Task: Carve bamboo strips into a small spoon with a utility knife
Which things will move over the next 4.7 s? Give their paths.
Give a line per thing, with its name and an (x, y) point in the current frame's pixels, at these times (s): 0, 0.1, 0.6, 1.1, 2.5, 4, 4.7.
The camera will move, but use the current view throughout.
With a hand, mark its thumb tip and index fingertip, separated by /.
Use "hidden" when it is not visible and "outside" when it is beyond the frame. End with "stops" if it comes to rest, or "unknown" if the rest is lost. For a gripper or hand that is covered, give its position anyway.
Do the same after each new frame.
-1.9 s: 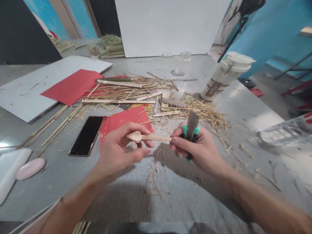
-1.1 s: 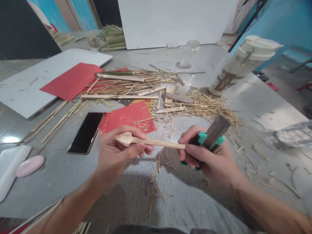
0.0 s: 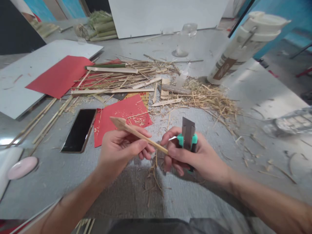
green and black utility knife: (188, 142) (185, 142) (182, 144) (179, 146) (182, 151) (179, 152) (179, 151)
left hand: (149, 140)/(150, 137) (152, 142)/(153, 138) (149, 139)/(152, 139) (133, 127)/(139, 131) (155, 86)/(152, 80) (111, 94)/(109, 82) (113, 73)/(114, 54)
right hand: (164, 145)/(164, 147) (164, 146)/(162, 147) (160, 154)/(165, 158) (156, 157)/(164, 160) (167, 143)/(162, 147) (164, 142)/(160, 146) (165, 144)/(160, 148)

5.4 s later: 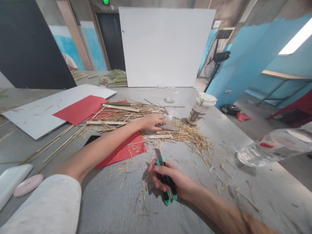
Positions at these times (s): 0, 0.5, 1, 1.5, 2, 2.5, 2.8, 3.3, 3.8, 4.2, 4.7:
green and black utility knife: (164, 174) (166, 172) (162, 132) (162, 113) (171, 129) (168, 122) (150, 137) (160, 130) (152, 136) (156, 134) (157, 134)
wide flat bamboo strip: (170, 127) (157, 114) (120, 139) (114, 140) (115, 141) (126, 148) (130, 142) (121, 138) (135, 135) (139, 141) (139, 147)
short pale bamboo piece: (159, 131) (159, 131) (159, 131) (152, 112) (157, 130) (161, 129) stops
left hand: (161, 129)/(165, 125) (152, 110)/(151, 106) (131, 128)/(124, 130) (125, 130)/(119, 132) (125, 130)/(119, 132) (134, 134)/(130, 138) (136, 126)/(138, 126) (135, 121)/(126, 126) (148, 124)/(136, 128) (148, 126)/(138, 129) (142, 134)/(139, 136)
right hand: (152, 167)/(150, 173) (155, 164)/(152, 169) (159, 134)/(160, 130) (155, 119)/(157, 114) (163, 134)/(166, 134) (160, 126)/(161, 127) (139, 143)/(143, 145) (151, 134)/(155, 138) (138, 144)/(141, 141) (142, 140)/(143, 140) (145, 139)/(147, 142)

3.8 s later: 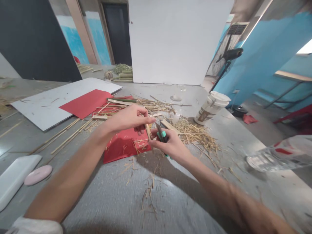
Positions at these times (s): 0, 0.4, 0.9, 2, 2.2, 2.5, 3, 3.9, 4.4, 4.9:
green and black utility knife: (162, 135) (166, 133) (168, 133) (168, 144) (167, 148) (163, 154) (162, 147) (158, 150) stops
wide flat bamboo strip: (149, 133) (152, 141) (152, 147) (145, 146) (150, 149) stops
left hand: (159, 122)/(146, 125) (159, 123)/(148, 127) (153, 132)/(149, 134) (145, 139)/(146, 145) (149, 141)/(150, 149) (153, 144)/(154, 151) (148, 142)/(151, 149) (150, 147)/(153, 154) stops
right hand: (147, 142)/(150, 138) (152, 138)/(152, 138) (155, 137)/(156, 140) (162, 153)/(169, 151) (161, 154)/(171, 154) (165, 154)/(174, 161) (159, 149)/(170, 156) (157, 154)/(164, 158) stops

